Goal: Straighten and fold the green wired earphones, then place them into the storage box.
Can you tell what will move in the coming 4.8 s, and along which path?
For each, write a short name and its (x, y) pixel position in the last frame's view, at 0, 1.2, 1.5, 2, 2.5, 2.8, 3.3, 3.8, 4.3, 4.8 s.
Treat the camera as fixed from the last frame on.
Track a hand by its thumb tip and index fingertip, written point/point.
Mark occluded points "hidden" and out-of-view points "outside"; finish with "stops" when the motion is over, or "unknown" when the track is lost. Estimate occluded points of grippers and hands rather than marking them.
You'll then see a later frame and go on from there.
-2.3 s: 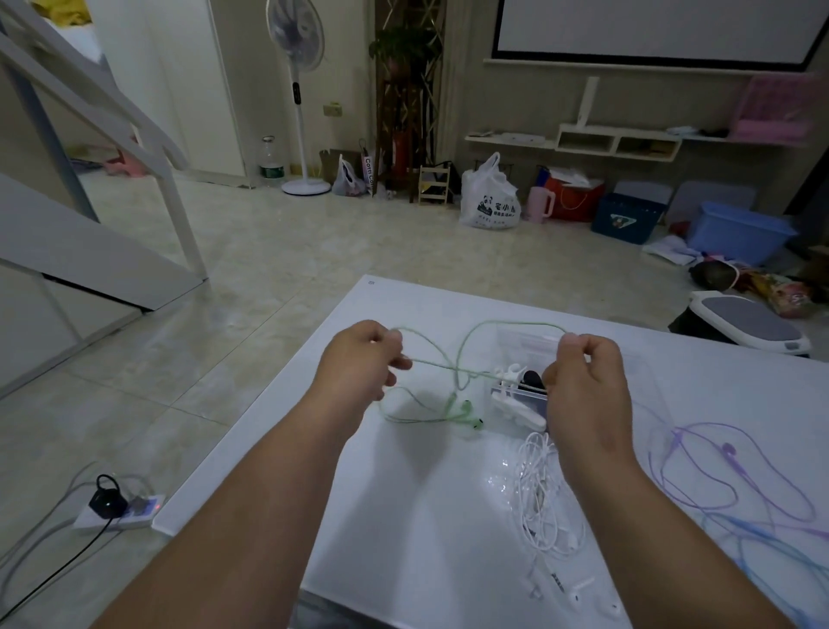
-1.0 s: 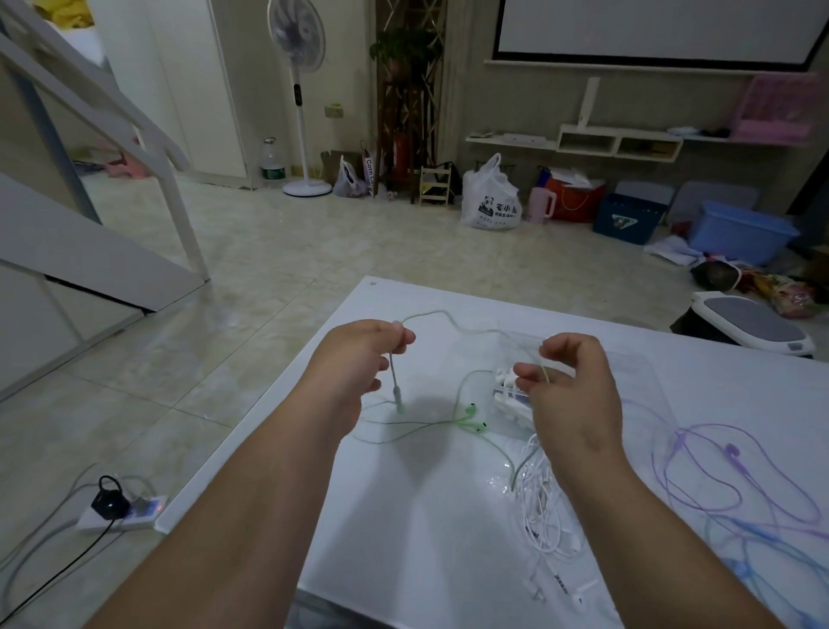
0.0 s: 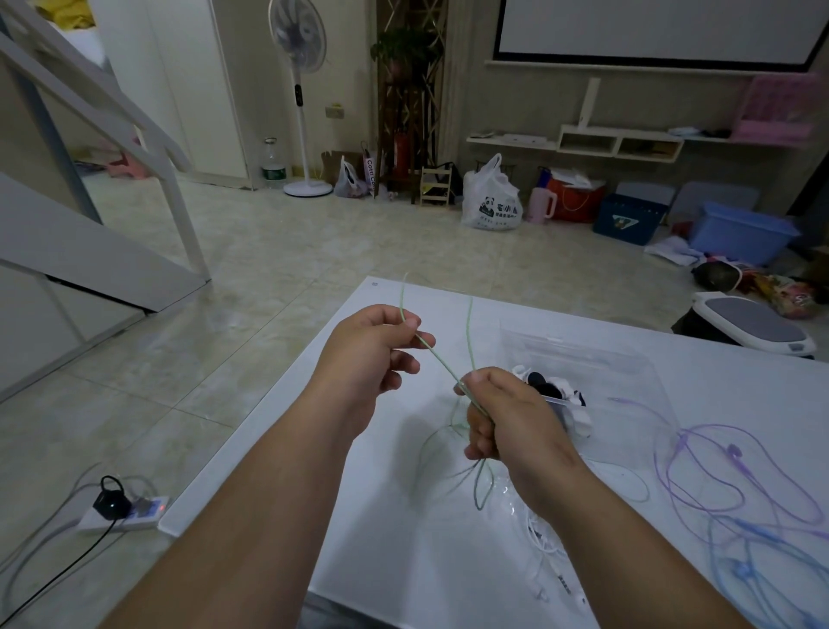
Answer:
green wired earphones: (460, 385) (470, 398) (467, 394) (468, 366) (460, 376) (469, 361) (441, 338) (477, 315) (475, 420) (447, 409)
left hand: (413, 324)/(418, 326) (445, 371)/(463, 333) (448, 376)/(458, 362) (375, 305)/(384, 306) (412, 366)/(452, 322) (441, 342)/(440, 368) (352, 273)/(372, 292) (358, 275)/(380, 291) (362, 320)/(382, 319) (416, 313)/(416, 340)
right hand: (470, 378)/(457, 398) (487, 365)/(467, 391) (486, 368)/(466, 394) (483, 381)/(473, 403) (485, 368)/(472, 392) (492, 355)/(468, 386) (484, 378)/(485, 397) (519, 346)/(505, 353) (505, 353)/(485, 365) (483, 360)/(471, 380)

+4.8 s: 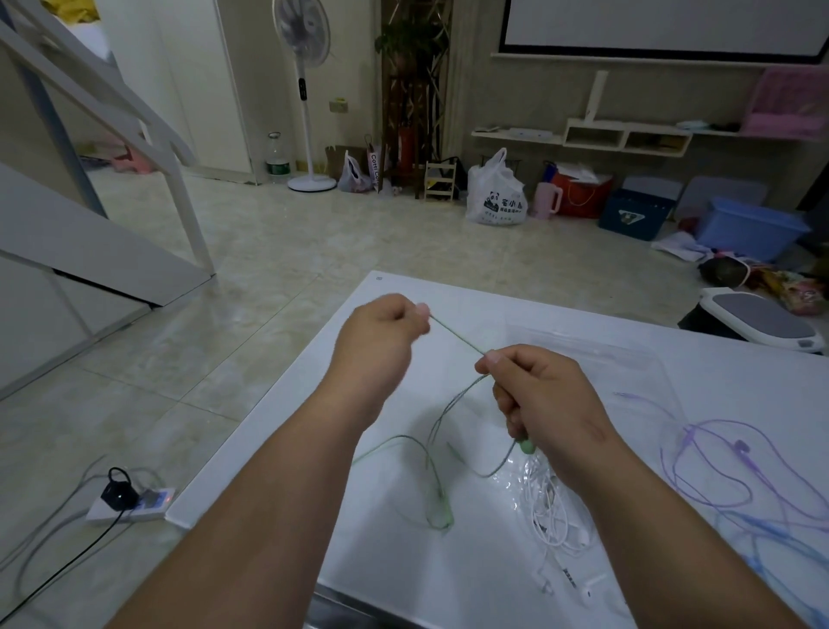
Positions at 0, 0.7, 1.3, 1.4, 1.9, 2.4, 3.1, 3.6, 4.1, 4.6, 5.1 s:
green wired earphones: (453, 402) (462, 417) (460, 353) (461, 349) (445, 370) (450, 366) (429, 383) (424, 377) (422, 364) (418, 350) (415, 374)
left hand: (422, 307)/(422, 333) (350, 327)/(345, 351) (443, 365)/(438, 378) (427, 355)/(423, 367) (438, 349)/(440, 347) (438, 324)/(444, 328) (387, 284)/(391, 297) (368, 277)/(378, 299) (346, 278)/(362, 302) (348, 255)/(375, 253) (338, 267)/(359, 274)
right hand: (490, 354)/(477, 373) (502, 363)/(489, 375) (542, 333)/(526, 327) (552, 332)/(537, 327) (493, 383)/(479, 395) (441, 392)/(448, 374) (445, 467)/(450, 465) (465, 442)/(459, 452) (454, 410)/(474, 446) (448, 400)/(464, 437) (449, 416)/(459, 440)

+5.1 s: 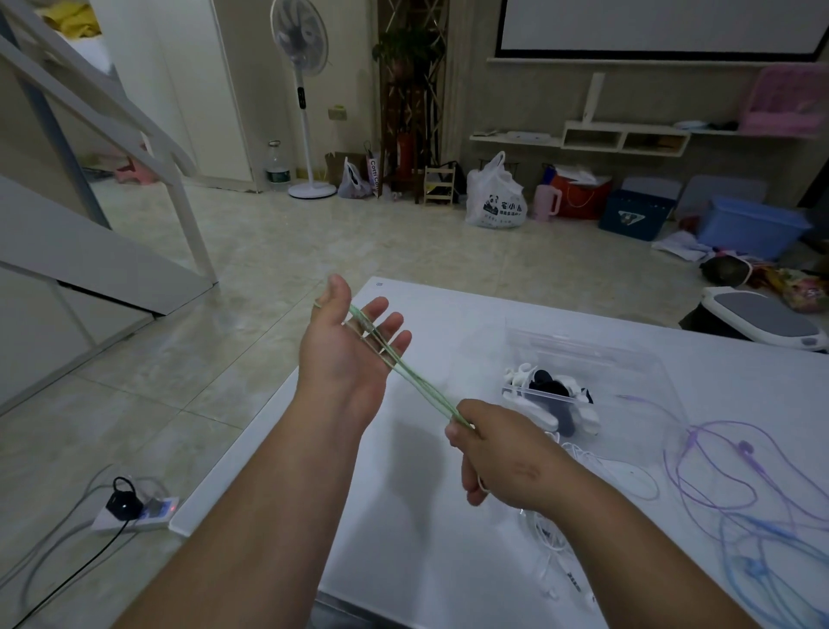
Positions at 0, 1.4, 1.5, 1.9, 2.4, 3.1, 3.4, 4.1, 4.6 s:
green wired earphones: (414, 380) (393, 379) (397, 380) (404, 385) (436, 420) (473, 423) (474, 421) (482, 415) (484, 371)
left hand: (337, 275)/(358, 281) (285, 313)/(326, 321) (302, 316)/(337, 313) (317, 287)/(350, 314) (412, 311)/(415, 348) (467, 345)/(439, 387) (467, 348)/(439, 387) (485, 372)/(469, 396) (459, 337)/(458, 341)
right hand: (449, 422)/(460, 445) (470, 365)/(469, 432) (468, 368)/(470, 432) (474, 391)/(465, 420) (500, 357)/(478, 374) (479, 359)/(472, 346) (493, 357)/(482, 369) (499, 366)/(499, 374) (511, 361)/(512, 373)

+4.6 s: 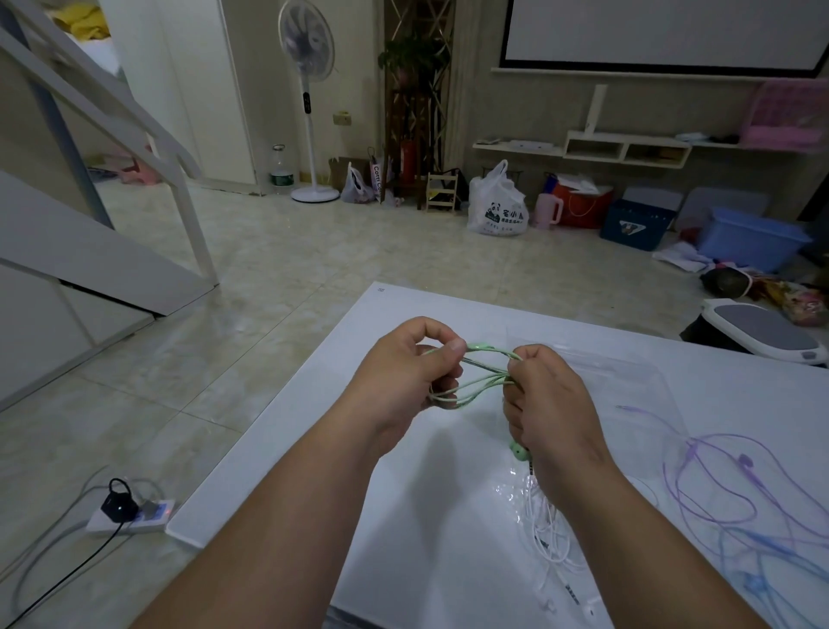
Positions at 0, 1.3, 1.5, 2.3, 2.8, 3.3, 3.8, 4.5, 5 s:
green wired earphones: (486, 380) (491, 381) (493, 388) (497, 400) (474, 399) (455, 399) (524, 372) (532, 382) (499, 396)
left hand: (461, 346)/(460, 350) (462, 343)/(466, 358) (468, 346)/(471, 364) (464, 388)/(477, 368) (434, 362)/(443, 358) (427, 358)/(445, 351) (455, 364)/(455, 362) (513, 364)/(546, 359) (477, 362)/(506, 353)
right hand: (512, 371)/(514, 383) (520, 378)/(507, 381) (527, 344)/(514, 384) (547, 362)/(520, 357) (495, 394)/(479, 408) (467, 391)/(455, 443) (528, 382)/(511, 410) (530, 379)/(515, 418) (562, 408)/(550, 432)

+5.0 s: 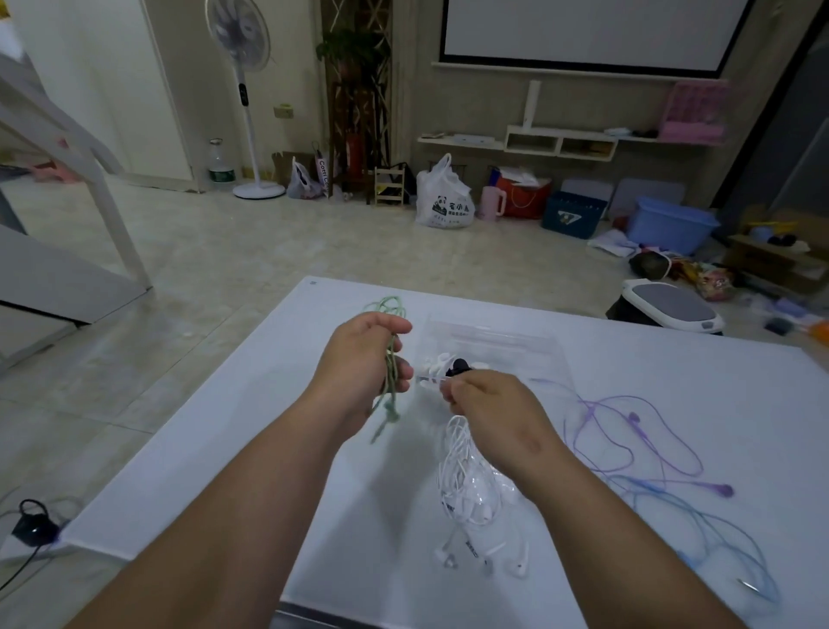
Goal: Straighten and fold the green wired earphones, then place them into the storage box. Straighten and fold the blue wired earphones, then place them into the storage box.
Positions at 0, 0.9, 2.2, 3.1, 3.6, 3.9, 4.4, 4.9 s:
green wired earphones: (390, 370) (422, 483) (419, 490) stops
blue wired earphones: (693, 534) (693, 534) (693, 534) (628, 544) (626, 512) (623, 460) (580, 386) (448, 358)
left hand: (381, 342)/(407, 332) (417, 442)/(440, 441) (501, 417)/(512, 422) (622, 540)/(639, 515) (592, 508)/(602, 492) (581, 461)/(598, 440) (512, 391)/(525, 363) (392, 388)/(420, 352)
right hand: (454, 378)/(448, 402) (486, 370)/(468, 378) (587, 462)/(566, 471) (678, 595)/(692, 568) (685, 521)/(673, 518) (680, 451)/(664, 453) (623, 373)/(625, 369) (453, 359)/(461, 348)

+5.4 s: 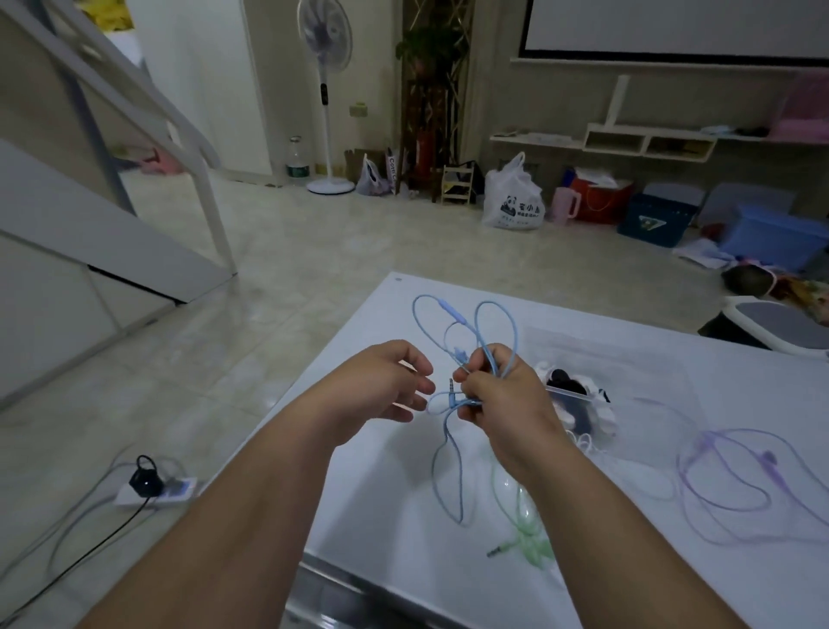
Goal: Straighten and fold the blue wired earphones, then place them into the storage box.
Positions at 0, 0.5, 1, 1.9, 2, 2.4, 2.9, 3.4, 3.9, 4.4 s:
blue wired earphones: (461, 376) (444, 410) (438, 414) (443, 420) (446, 420) (449, 420) (445, 426) (437, 446) stops
left hand: (405, 390)/(427, 377) (401, 374)/(419, 370) (436, 363)/(437, 368) (395, 312)/(395, 330) (401, 318)/(388, 348) (384, 384)/(381, 391) (397, 330)/(407, 338) (416, 373)/(457, 369) (435, 361)/(417, 300) (395, 364)/(394, 371)
right hand: (469, 387)/(471, 374) (449, 358)/(441, 375) (494, 336)/(439, 379) (509, 357)/(486, 366) (517, 348)/(491, 356) (583, 343)/(559, 336) (534, 335)/(509, 336) (508, 339)/(487, 343) (511, 362)/(507, 363) (596, 354)/(592, 344)

